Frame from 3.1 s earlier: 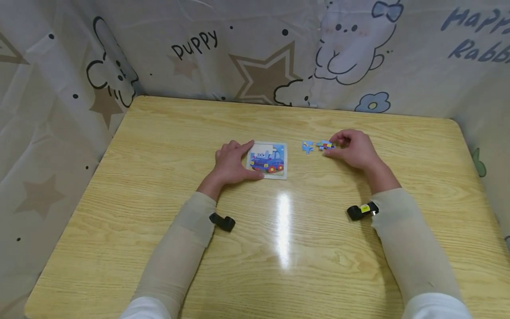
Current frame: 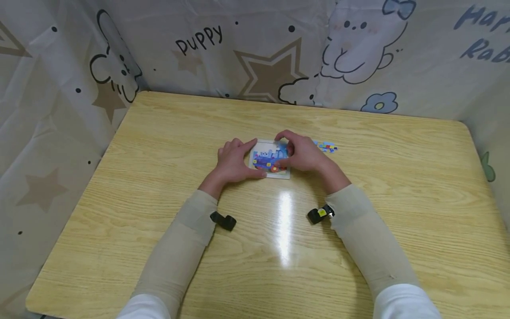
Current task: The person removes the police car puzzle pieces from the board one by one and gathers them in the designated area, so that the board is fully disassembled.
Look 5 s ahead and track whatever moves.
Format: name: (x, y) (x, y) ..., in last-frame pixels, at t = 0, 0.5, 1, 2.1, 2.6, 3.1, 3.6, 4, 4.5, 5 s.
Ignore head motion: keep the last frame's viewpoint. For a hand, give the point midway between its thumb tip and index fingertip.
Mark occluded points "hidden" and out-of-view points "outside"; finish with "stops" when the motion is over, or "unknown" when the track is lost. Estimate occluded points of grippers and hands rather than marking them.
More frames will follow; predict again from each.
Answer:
sky blue corner puzzle piece: (282, 148) (284, 149) (284, 149) (282, 149) (285, 149) (286, 149) (291, 151) (310, 159) (325, 165) (339, 156)
right hand: (274, 153) (275, 157) (275, 156) (277, 150) (286, 148) (285, 151) (291, 152) (313, 154) (324, 161) (339, 155)

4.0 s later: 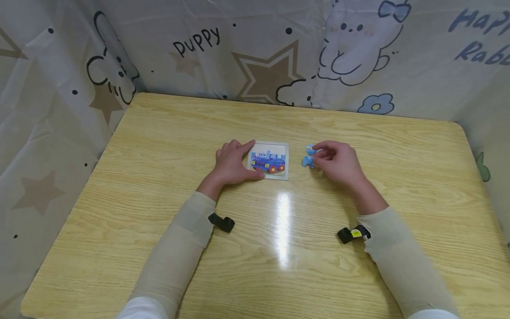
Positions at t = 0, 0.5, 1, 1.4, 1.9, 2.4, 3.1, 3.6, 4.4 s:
sky blue corner puzzle piece: (308, 160) (323, 166) (337, 157) (345, 151) stops
right hand: (311, 155) (322, 162) (336, 156) (343, 151) (328, 147) (310, 148) (323, 148) (309, 147) (272, 151)

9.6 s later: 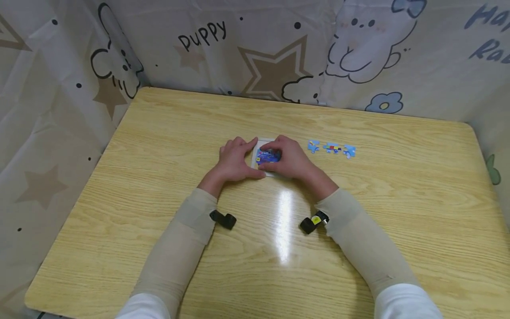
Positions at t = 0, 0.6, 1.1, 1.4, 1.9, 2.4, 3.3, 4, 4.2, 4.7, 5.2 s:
puzzle piece with car hood: (263, 156) (263, 156) (268, 156) (263, 156) (261, 154) (262, 153) (260, 155) (280, 154) (292, 158) (310, 164) (311, 164)
right hand: (259, 158) (263, 158) (267, 160) (261, 161) (262, 160) (259, 154) (260, 159) (284, 156) (295, 157) (311, 159) (311, 165)

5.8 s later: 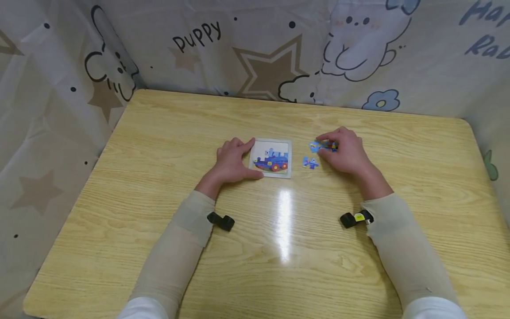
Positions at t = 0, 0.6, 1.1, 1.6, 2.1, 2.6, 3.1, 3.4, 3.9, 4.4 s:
right hand: (316, 145) (310, 154) (298, 157) (270, 158) (269, 158) (269, 160) (266, 165) (270, 169) (268, 165) (269, 161)

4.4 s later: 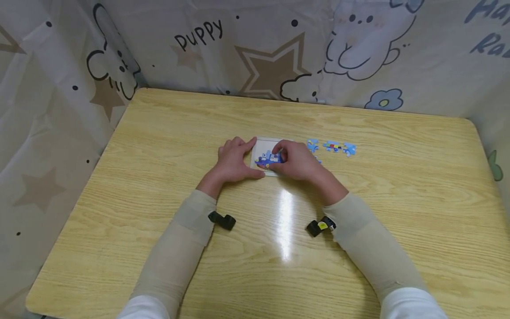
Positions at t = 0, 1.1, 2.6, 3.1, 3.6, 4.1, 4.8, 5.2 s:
puzzle piece with car windshield: (269, 158) (283, 159) (332, 161) stops
right hand: (270, 160) (288, 162) (332, 161) (293, 157) (285, 158) stops

